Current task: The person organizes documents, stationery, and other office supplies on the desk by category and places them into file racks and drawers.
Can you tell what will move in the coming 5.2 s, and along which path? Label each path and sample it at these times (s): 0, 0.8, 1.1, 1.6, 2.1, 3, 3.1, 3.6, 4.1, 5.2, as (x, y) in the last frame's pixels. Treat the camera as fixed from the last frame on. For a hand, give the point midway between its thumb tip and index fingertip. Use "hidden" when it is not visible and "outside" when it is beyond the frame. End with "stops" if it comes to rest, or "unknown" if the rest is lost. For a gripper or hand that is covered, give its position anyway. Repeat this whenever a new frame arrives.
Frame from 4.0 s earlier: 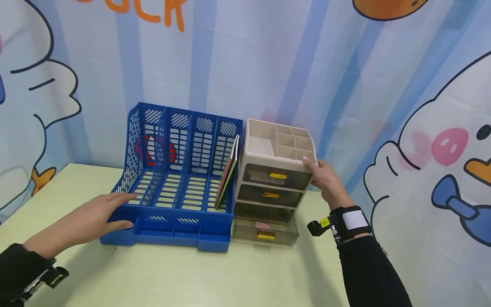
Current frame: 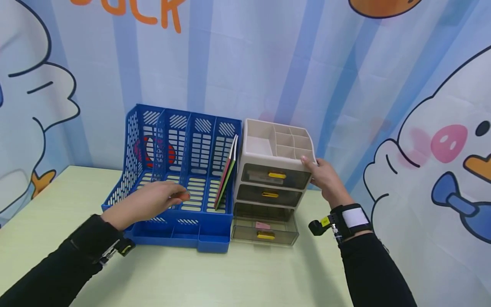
small orange eraser: (181, 196) (224, 194) (238, 198) (254, 207) (256, 218) hidden hidden hidden hidden (245, 219)
left hand: (190, 196) (228, 194) (240, 197) (253, 205) (254, 214) (248, 216) (249, 215) (251, 211) (258, 213) (275, 227)

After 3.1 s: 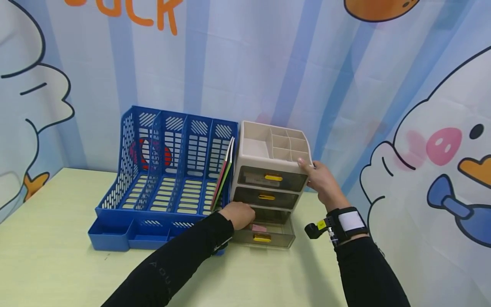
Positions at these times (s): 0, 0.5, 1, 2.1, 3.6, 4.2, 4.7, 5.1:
translucent drawer with yellow handle: (262, 234) (262, 234) (262, 234) (262, 234) (262, 232) (263, 225) (261, 219) (261, 216)
left hand: (245, 218) (248, 214) (255, 215) (271, 230) (264, 231) (263, 222) (261, 215) (262, 211)

